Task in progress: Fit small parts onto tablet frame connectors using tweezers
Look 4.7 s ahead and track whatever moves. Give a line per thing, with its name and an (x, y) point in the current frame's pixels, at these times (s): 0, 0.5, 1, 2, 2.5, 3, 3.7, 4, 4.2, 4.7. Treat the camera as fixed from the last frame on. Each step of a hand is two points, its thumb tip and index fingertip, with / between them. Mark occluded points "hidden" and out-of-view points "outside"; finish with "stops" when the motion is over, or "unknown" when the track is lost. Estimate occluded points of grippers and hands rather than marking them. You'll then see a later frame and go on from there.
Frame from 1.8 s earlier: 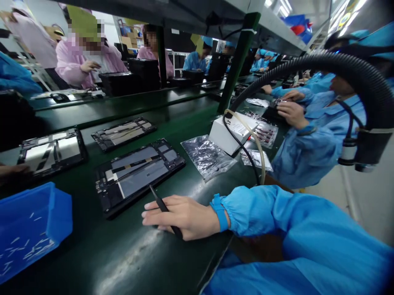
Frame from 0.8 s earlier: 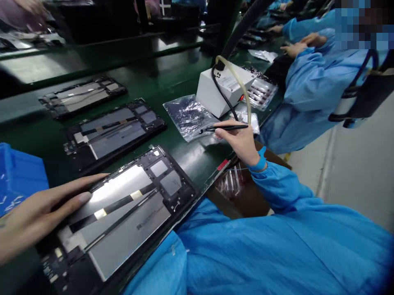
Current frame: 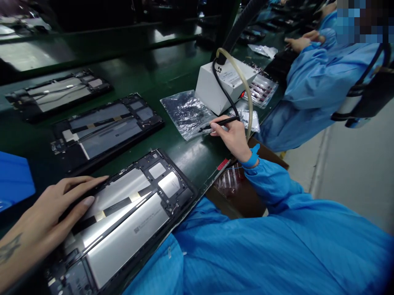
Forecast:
black tweezers: (220, 124) (218, 121) (220, 122) (356, 176) (350, 138) (162, 168) (111, 158) stops
open black tablet frame: (120, 223) (120, 223) (120, 223) (169, 213) (152, 211) (139, 208) (127, 218) (122, 220) (121, 220) (117, 223)
left hand: (88, 195)/(104, 178) (88, 196)/(104, 178) (89, 196)/(106, 177) (256, 147)/(260, 141) (308, 147)/(324, 131) (78, 204)/(87, 189) (94, 196)/(106, 182) stops
right hand: (211, 123)/(210, 124) (208, 123)/(207, 122) (210, 122)/(208, 124) (331, 154)/(326, 150) (371, 144)/(343, 139) (105, 187)/(112, 182) (98, 172)/(110, 171) (96, 174)/(109, 171) (95, 173)/(109, 169) (92, 174)/(108, 169)

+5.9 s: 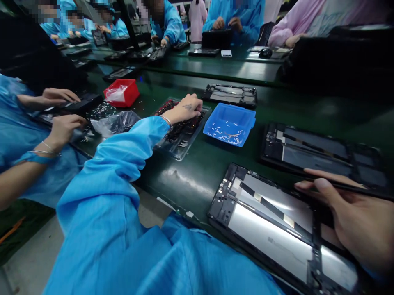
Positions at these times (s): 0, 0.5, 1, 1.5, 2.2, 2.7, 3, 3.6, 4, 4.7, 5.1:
black tweezers: (351, 188) (352, 193) (306, 168) (292, 174) (306, 167) (314, 169) (331, 169) (328, 175) (321, 173) (362, 171) outside
small black flex cable: hidden (194, 112) (282, 163) (282, 163) (279, 177) (277, 168) (292, 165) (276, 173) (270, 174) (295, 164) (312, 161)
left hand: (197, 115)/(199, 113) (198, 106)/(199, 104) (266, 199)/(270, 198) (270, 164)/(263, 166) (248, 134)/(242, 135) (274, 177)/(256, 176) (286, 161)/(288, 160) (271, 143)/(267, 149) (229, 141)/(225, 142) (284, 174)/(272, 160) (294, 139)/(291, 149)
right hand: (315, 176)/(309, 171) (312, 178)/(296, 184) (278, 169)/(269, 173) (273, 170)/(269, 180) (278, 163)/(273, 171) (284, 163)/(281, 163) (288, 166)/(287, 170) (288, 169)/(287, 176) (282, 169)/(282, 175) (310, 162)/(306, 171) (333, 157)/(327, 167)

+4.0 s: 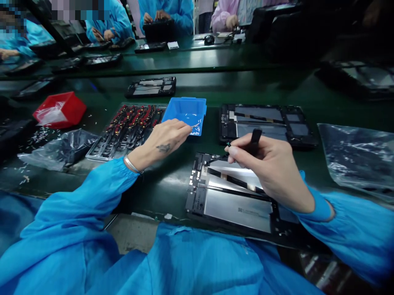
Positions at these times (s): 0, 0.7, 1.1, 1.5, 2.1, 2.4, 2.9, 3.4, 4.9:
black tweezers: (254, 143) (275, 134) (295, 124) (282, 127) (275, 133) (271, 139) (263, 140) (275, 135) (284, 169)
small black flex cable: (220, 156) (234, 141) (243, 136) (240, 135) (244, 134) (230, 152) (226, 155) (238, 145) (253, 168)
left hand: (188, 134)/(186, 135) (229, 153)/(221, 143) (225, 121)/(230, 129) (227, 134)/(226, 129) (239, 134)/(238, 133) (222, 129)/(221, 133) (186, 134)/(187, 133) (236, 151)/(220, 150) (228, 166)/(230, 164)
right hand: (227, 149)/(230, 154) (242, 137)/(243, 146) (254, 128)/(254, 138) (247, 132)/(249, 140) (241, 139)/(244, 146) (236, 145)/(239, 151) (232, 145)/(236, 151) (241, 138)/(244, 146) (271, 170)/(272, 174)

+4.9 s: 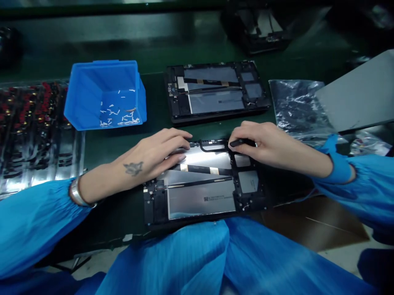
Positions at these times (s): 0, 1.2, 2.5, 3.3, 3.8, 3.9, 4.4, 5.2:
left hand: (184, 157)/(188, 151) (186, 156)/(192, 152) (186, 155)/(191, 151) (187, 157)/(191, 154) (190, 157)/(195, 153) (191, 157)/(198, 153) (186, 148)/(194, 140) (189, 158)/(194, 153)

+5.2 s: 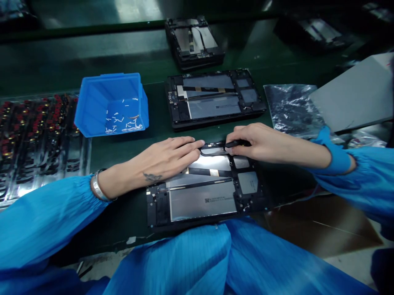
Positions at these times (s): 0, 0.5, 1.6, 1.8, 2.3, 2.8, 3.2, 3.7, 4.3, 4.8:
black tweezers: (237, 143) (237, 144) (235, 147) (230, 144) (237, 145) (234, 142) (241, 138) (238, 141) (239, 141) (245, 140)
left hand: (190, 160)/(194, 156) (197, 162)/(204, 155) (187, 153)/(195, 147) (186, 154)/(195, 148) (185, 156)/(193, 150) (188, 158)/(196, 154) (185, 156)/(194, 154) (187, 158)/(195, 154) (193, 162)/(199, 157) (190, 156)/(202, 151)

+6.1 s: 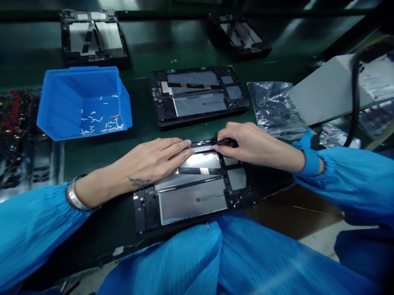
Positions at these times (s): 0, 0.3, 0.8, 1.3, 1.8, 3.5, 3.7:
black tweezers: (225, 143) (224, 143) (223, 144) (221, 174) (215, 237) (328, 189) hidden
open black tablet frame: (193, 183) (193, 183) (193, 183) (194, 183) (196, 197) (254, 167) hidden
left hand: (179, 163)/(193, 151) (178, 161)/(191, 151) (182, 158)/(197, 149) (184, 133)/(197, 129) (190, 137)/(189, 140) (190, 155)/(178, 166) (185, 148)/(186, 136)
right hand: (215, 146)/(220, 149) (215, 147)/(221, 149) (216, 147)/(221, 149) (273, 260)/(193, 239) (198, 224)/(180, 218) (298, 164)/(284, 138) unknown

